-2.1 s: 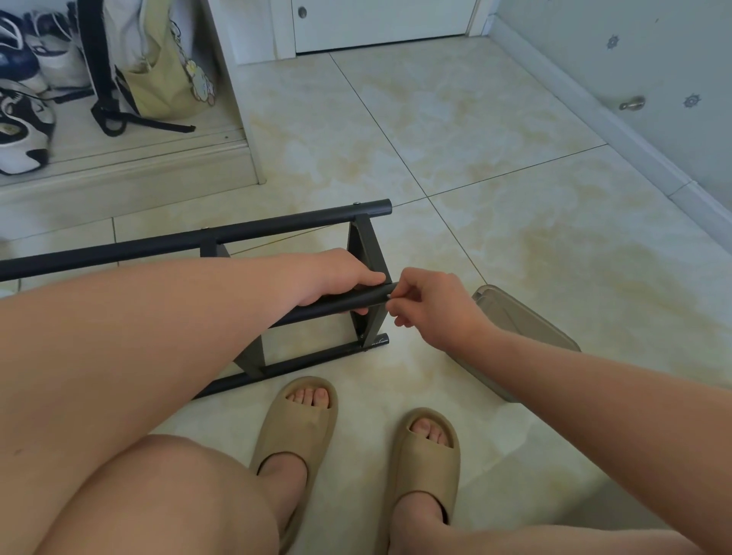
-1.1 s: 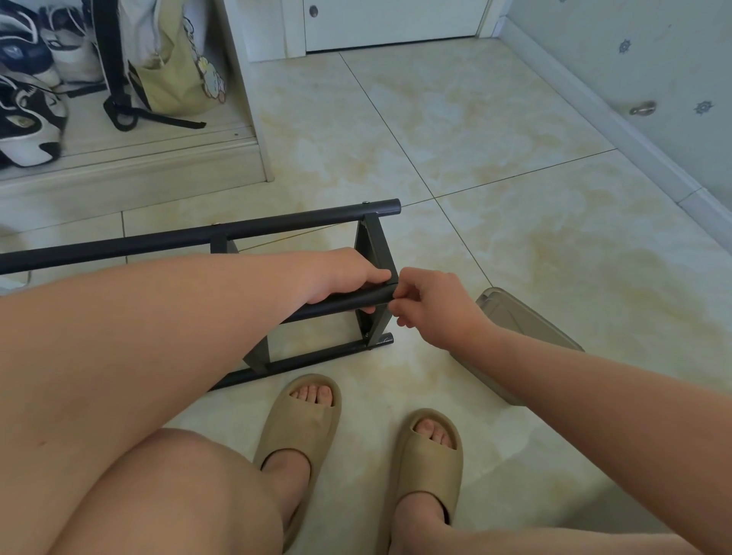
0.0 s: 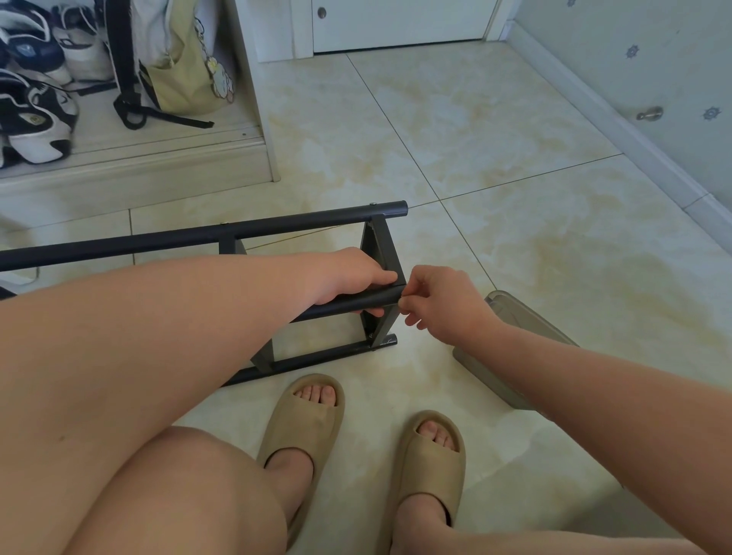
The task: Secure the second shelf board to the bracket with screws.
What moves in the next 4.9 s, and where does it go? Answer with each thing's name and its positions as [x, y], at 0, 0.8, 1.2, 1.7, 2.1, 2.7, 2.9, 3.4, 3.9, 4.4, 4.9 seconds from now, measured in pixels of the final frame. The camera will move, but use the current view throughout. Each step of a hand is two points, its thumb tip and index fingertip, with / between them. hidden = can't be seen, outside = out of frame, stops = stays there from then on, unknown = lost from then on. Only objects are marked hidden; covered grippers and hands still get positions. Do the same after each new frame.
black metal shelf rack: [244, 286] [241, 272] [222, 260] [222, 260] [222, 260] [222, 260] [222, 260] [222, 260] [236, 272] [209, 348] [156, 452]
small metal nut: hidden hidden hidden hidden hidden [521, 299] [487, 258] [381, 239] hidden hidden hidden
left hand: [394, 274]/[391, 290] [388, 257]/[373, 270] [491, 314]/[488, 308] [483, 373]/[489, 357] [484, 358]/[487, 357] [488, 331]/[479, 341] [439, 276]/[441, 303] [364, 233]/[387, 257] [394, 263]/[379, 277] [390, 359]/[362, 375] [371, 510]/[341, 541]
right hand: [410, 301]/[411, 303] [407, 296]/[429, 297] [518, 344]/[520, 321] [546, 373]/[533, 371] [535, 370]/[525, 371] [526, 300]/[520, 299] [488, 258]/[487, 256] [395, 244]/[380, 239] [399, 296]/[409, 282] [382, 401]/[403, 390] outside

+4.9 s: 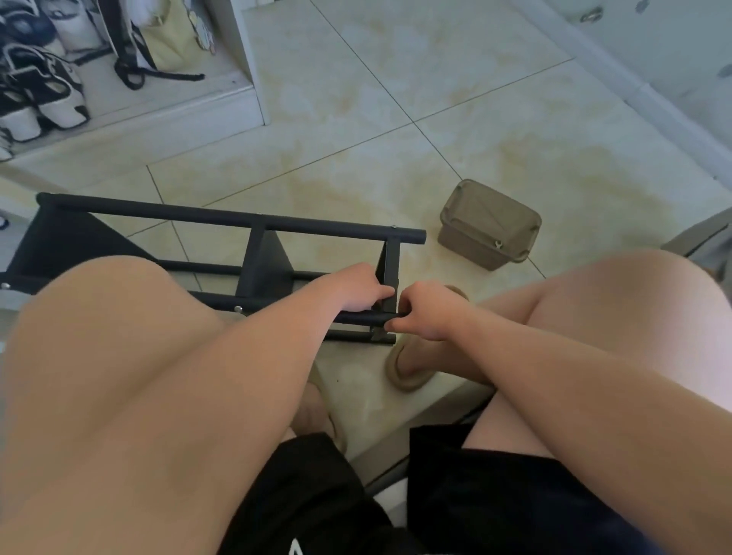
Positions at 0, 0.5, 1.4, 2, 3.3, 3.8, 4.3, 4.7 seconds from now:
black metal shelf rack: [254, 269] [252, 261] [254, 253] stops
left hand: [392, 288]/[376, 310] [385, 282]/[373, 302] [359, 285]/[373, 285] [372, 279]/[373, 289] [372, 303]/[368, 307] [374, 308]/[372, 312] [368, 305]/[369, 312] [373, 308]/[368, 313]
right hand: [385, 325]/[408, 322] [379, 320]/[387, 229] [371, 318]/[379, 225] stops

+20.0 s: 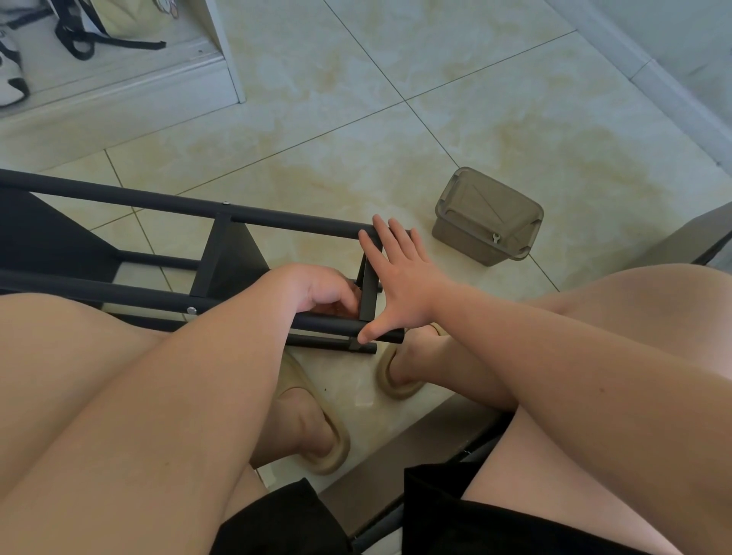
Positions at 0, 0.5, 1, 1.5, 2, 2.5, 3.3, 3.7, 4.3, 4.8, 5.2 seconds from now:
left hand: [355, 319]/[365, 319] [357, 318]/[364, 321] [363, 319]/[365, 323] [361, 317]/[363, 324] [357, 315]/[366, 321] [357, 318]/[365, 322] [362, 313]/[361, 322] [355, 318]/[364, 321] [353, 318]/[365, 320] [356, 318]/[364, 321] [345, 269]/[356, 271]
right hand: [352, 337]/[364, 227] [353, 337]/[363, 227] [353, 337]/[363, 227] [353, 337]/[363, 227] [352, 337]/[364, 227] [353, 337]/[364, 227] [351, 337]/[363, 227] [352, 336]/[363, 226] [351, 337]/[363, 226] [352, 336]/[363, 227] [359, 315]/[360, 208]

